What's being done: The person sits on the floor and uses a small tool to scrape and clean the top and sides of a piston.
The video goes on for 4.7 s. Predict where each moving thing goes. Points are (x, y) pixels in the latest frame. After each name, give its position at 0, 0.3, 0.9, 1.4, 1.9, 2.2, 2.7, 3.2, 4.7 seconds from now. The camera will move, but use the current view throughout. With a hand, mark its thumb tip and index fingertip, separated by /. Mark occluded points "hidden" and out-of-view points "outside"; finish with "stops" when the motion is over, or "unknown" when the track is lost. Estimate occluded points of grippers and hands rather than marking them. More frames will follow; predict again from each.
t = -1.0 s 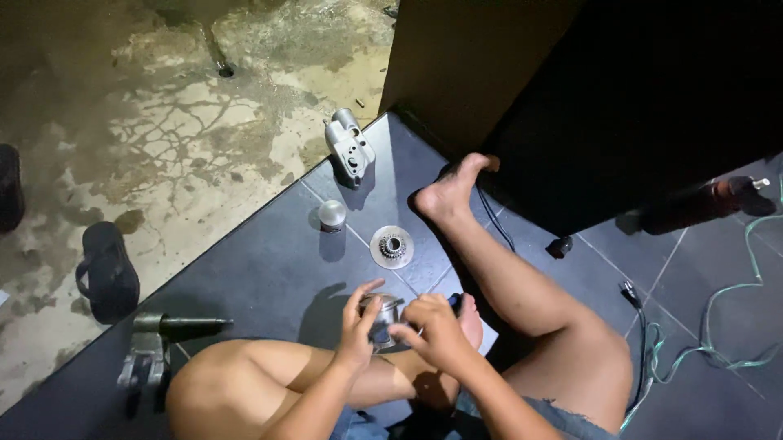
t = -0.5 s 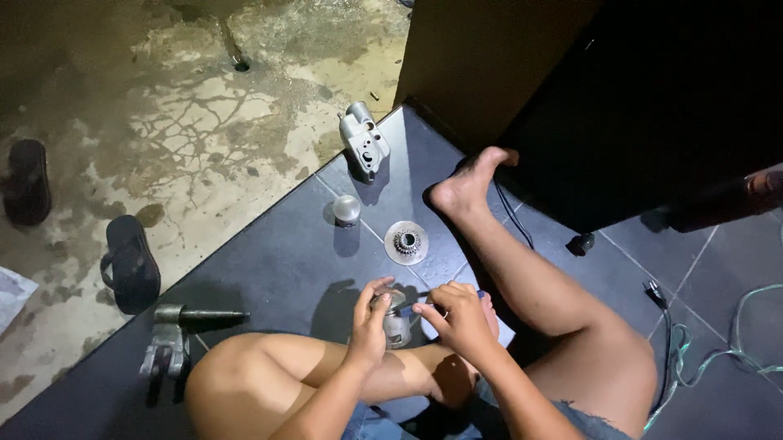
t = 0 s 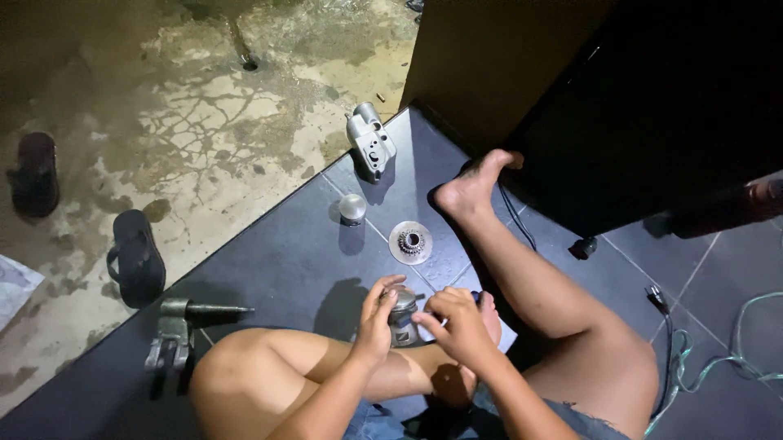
left hand: (393, 292)/(403, 280) (392, 291)/(405, 279) (385, 286)/(402, 277) (389, 295)/(401, 286) (404, 297)/(400, 278) (395, 295)/(397, 277) (389, 294)/(382, 271) (392, 297)/(402, 282) (389, 292)/(401, 284)

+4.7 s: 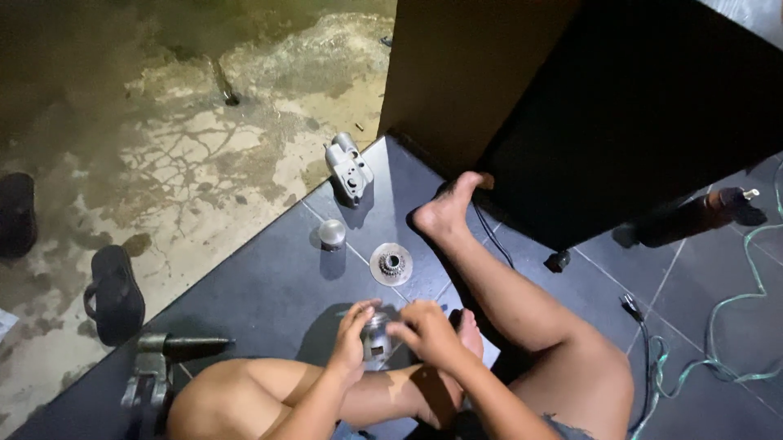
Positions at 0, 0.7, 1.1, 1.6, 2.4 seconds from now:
left hand: (367, 310)/(379, 302) (362, 300)/(376, 287) (365, 303)/(379, 285) (359, 303)/(378, 285) (366, 307)/(384, 287)
right hand: (387, 334)/(402, 330) (391, 327)/(406, 325) (396, 319)/(409, 322) (393, 334)/(409, 331) (398, 321)/(416, 323)

